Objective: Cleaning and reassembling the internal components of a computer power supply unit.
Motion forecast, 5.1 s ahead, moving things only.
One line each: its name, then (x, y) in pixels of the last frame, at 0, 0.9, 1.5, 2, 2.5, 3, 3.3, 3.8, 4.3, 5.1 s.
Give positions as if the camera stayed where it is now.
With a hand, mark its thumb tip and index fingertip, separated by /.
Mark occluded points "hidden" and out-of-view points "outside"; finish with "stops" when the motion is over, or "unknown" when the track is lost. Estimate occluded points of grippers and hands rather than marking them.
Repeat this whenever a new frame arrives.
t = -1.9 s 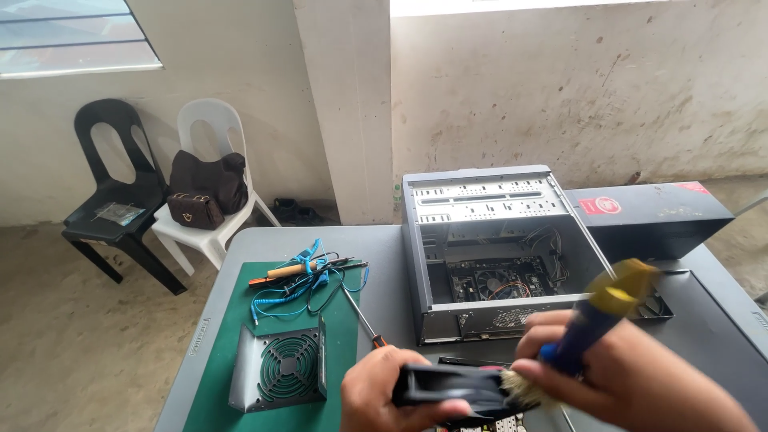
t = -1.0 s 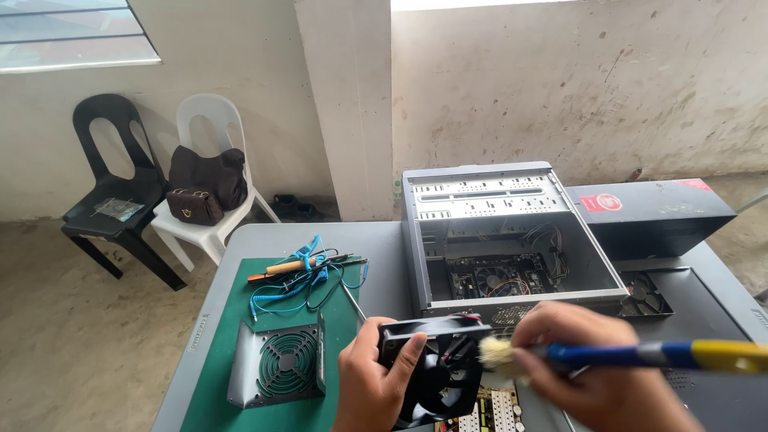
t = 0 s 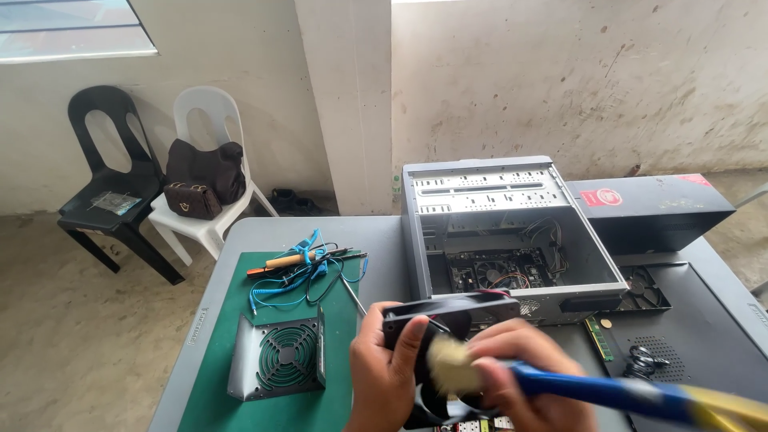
black cooling fan: (446, 348) (457, 327) (416, 325) (411, 352) (411, 343) (399, 313) (392, 317) (427, 302) (419, 286) (451, 297)
blue and yellow paintbrush: (594, 390) (546, 385) (550, 335) (616, 352) (594, 358) (485, 409) (431, 410) (507, 374) (502, 376) (462, 386)
left hand: (419, 318)/(411, 319) (449, 353)/(412, 318) (373, 285)/(383, 303) (365, 289)/(377, 321) (366, 288)/(381, 321) (353, 302)/(386, 329) (346, 306)/(375, 343) (388, 316)/(396, 311) (400, 324)/(401, 309) (416, 333)/(425, 317)
right hand: (483, 361)/(470, 362) (477, 345)/(481, 339) (502, 341)/(501, 356) (507, 341)/(494, 349) (498, 354)/(490, 365) (429, 392)/(423, 390) (409, 403)/(410, 408) (472, 354)/(471, 345) (475, 353)/(465, 347) (443, 379)/(436, 384)

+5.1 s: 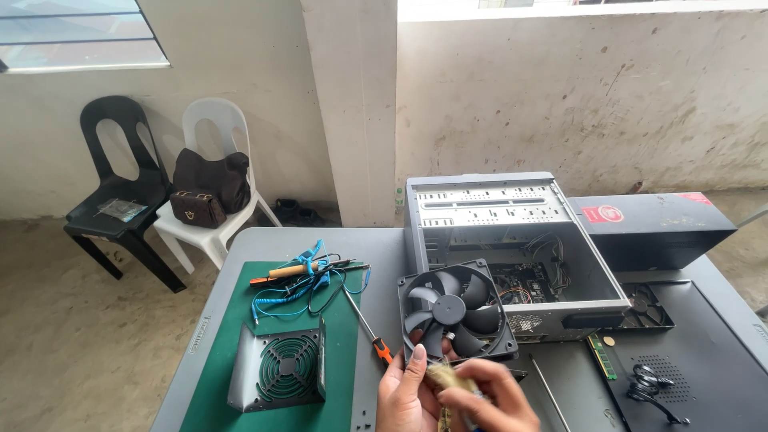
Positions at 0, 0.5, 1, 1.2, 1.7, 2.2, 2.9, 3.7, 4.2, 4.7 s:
black cooling fan: (452, 312) (446, 353) (442, 355) (465, 368) (467, 364) (478, 371) (436, 367) (358, 353) (274, 358) (279, 369)
blue and yellow paintbrush: (462, 402) (485, 410) (489, 405) (568, 388) (493, 397) (519, 390) (449, 403) hidden hidden outside
left hand: (418, 348)/(426, 332) (398, 358)/(412, 366) (389, 365)/(407, 355) (420, 399)/(407, 358) (447, 403)/(427, 363) (461, 409)/(444, 367) (422, 419)/(392, 368) (328, 402)/(307, 368) (290, 383)/(293, 352) (303, 412)/(306, 378)
right hand: (444, 395)/(436, 400) (504, 427)/(499, 421) (509, 424)/(501, 417) (533, 380)/(536, 366) (510, 387)/(482, 386) (541, 387)/(507, 388) (475, 409)/(453, 410) unknown

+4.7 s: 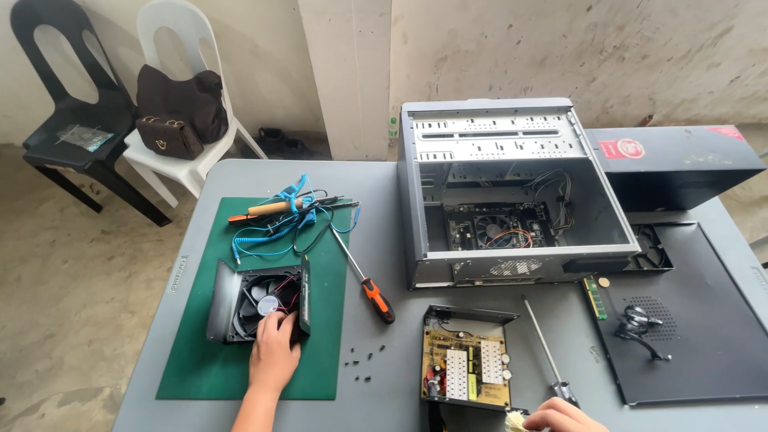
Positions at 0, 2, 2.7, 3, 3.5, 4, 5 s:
blue and yellow paintbrush: (518, 422) (472, 308) (492, 321) (481, 399) (525, 386) (563, 411) (522, 401)
open power supply unit with circuit board: (467, 362) (467, 362) (467, 362) (467, 362) (478, 351) (499, 349) (532, 359)
left hand: (293, 345)/(295, 313) (472, 321)/(479, 313) (480, 336)/(467, 320) (449, 355)/(421, 320) (435, 322)/(428, 295) (439, 301)/(452, 289) (508, 338)/(503, 316)
right hand: (529, 429)/outside outside (517, 321)/(505, 329) (492, 379)/(489, 361) (518, 391)/(508, 392) (558, 420)/(540, 398) (531, 417)/(535, 416)

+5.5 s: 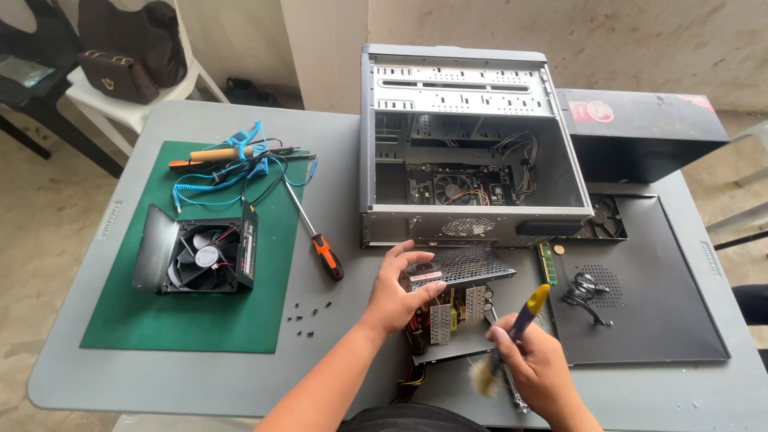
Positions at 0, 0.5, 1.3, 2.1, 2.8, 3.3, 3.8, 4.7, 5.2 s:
blue and yellow paintbrush: (514, 336) (444, 323) (449, 317) (444, 344) (448, 330) (433, 338) (470, 331) (460, 312) (504, 304)
open power supply unit with circuit board: (454, 306) (450, 298) (446, 300) (453, 301) (453, 301) (452, 301) (440, 305) (434, 302) (448, 305)
left hand: (439, 286)/(432, 261) (442, 289)/(434, 271) (439, 287)/(432, 283) (439, 289)/(432, 287) (439, 289)/(432, 286) (437, 287)/(430, 284) (427, 276)/(415, 249) (420, 270)/(412, 254) (429, 279)/(417, 257)
right hand: (492, 335)/(488, 341) (428, 326)/(427, 327) (424, 311)/(422, 317) (415, 322)/(416, 325) (419, 323)/(426, 339) (409, 325)/(417, 337) (436, 318)/(429, 313) (438, 294)/(435, 284) (487, 297)/(488, 297)

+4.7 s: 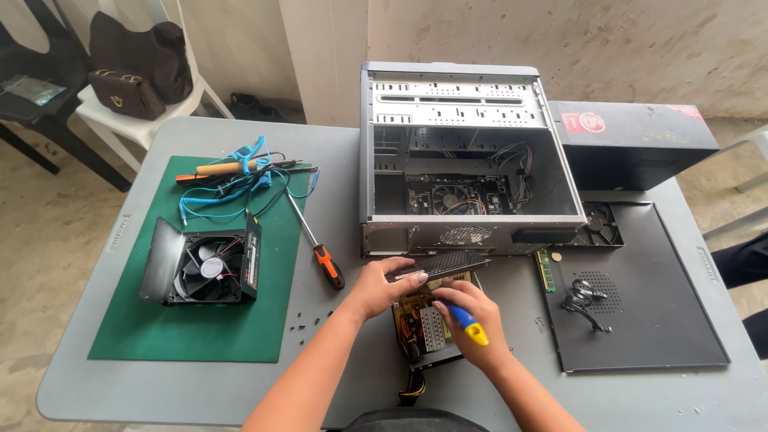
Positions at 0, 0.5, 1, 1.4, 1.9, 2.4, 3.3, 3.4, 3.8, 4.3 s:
blue and yellow paintbrush: (462, 318) (506, 310) (504, 315) (485, 320) (505, 305) (502, 296) (543, 327) (503, 339) (518, 329) (498, 339)
open power supply unit with circuit board: (437, 307) (448, 310) (458, 314) (453, 313) (447, 312) (438, 313) (440, 310) (440, 307) (449, 310) (448, 308)
left hand: (423, 277)/(415, 262) (432, 285)/(420, 265) (447, 296)/(434, 271) (442, 295)/(429, 269) (433, 292)/(421, 267) (419, 276)/(411, 264) (420, 288)/(406, 267) (423, 291)/(411, 260) (436, 309)/(427, 274) (436, 321)/(424, 285)
right hand: (440, 301)/(438, 291) (489, 303)/(489, 303) (486, 311)/(483, 300) (473, 317)/(476, 307) (489, 302)/(488, 296) (486, 297)/(486, 291) (542, 328)/(541, 326) (506, 348)/(505, 345) (509, 336)/(508, 332) (493, 342)/(491, 339)

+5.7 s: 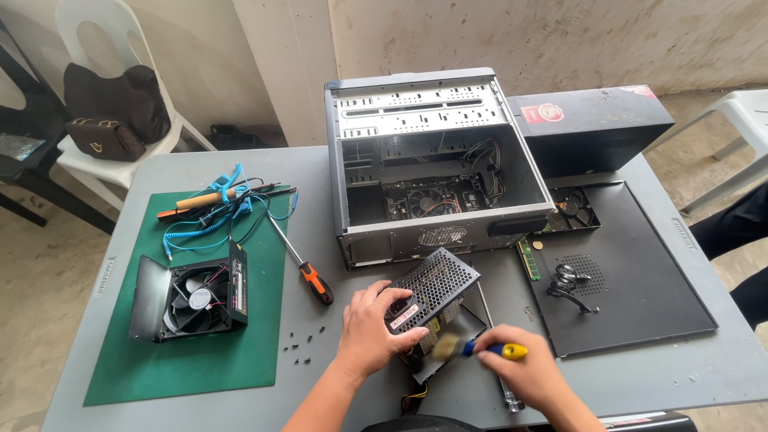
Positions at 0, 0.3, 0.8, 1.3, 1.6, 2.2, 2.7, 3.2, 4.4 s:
blue and yellow paintbrush: (478, 348) (455, 377) (472, 352) (491, 327) (480, 349) (466, 364) (464, 381) (470, 378) (468, 385)
right hand: (481, 356)/(478, 355) (460, 381)/(458, 380) (474, 358)/(470, 355) (490, 340)/(485, 334) (478, 355)/(476, 353) (456, 372)/(457, 369) (456, 385)/(458, 387) (458, 381)/(458, 386) (466, 391)/(469, 398)

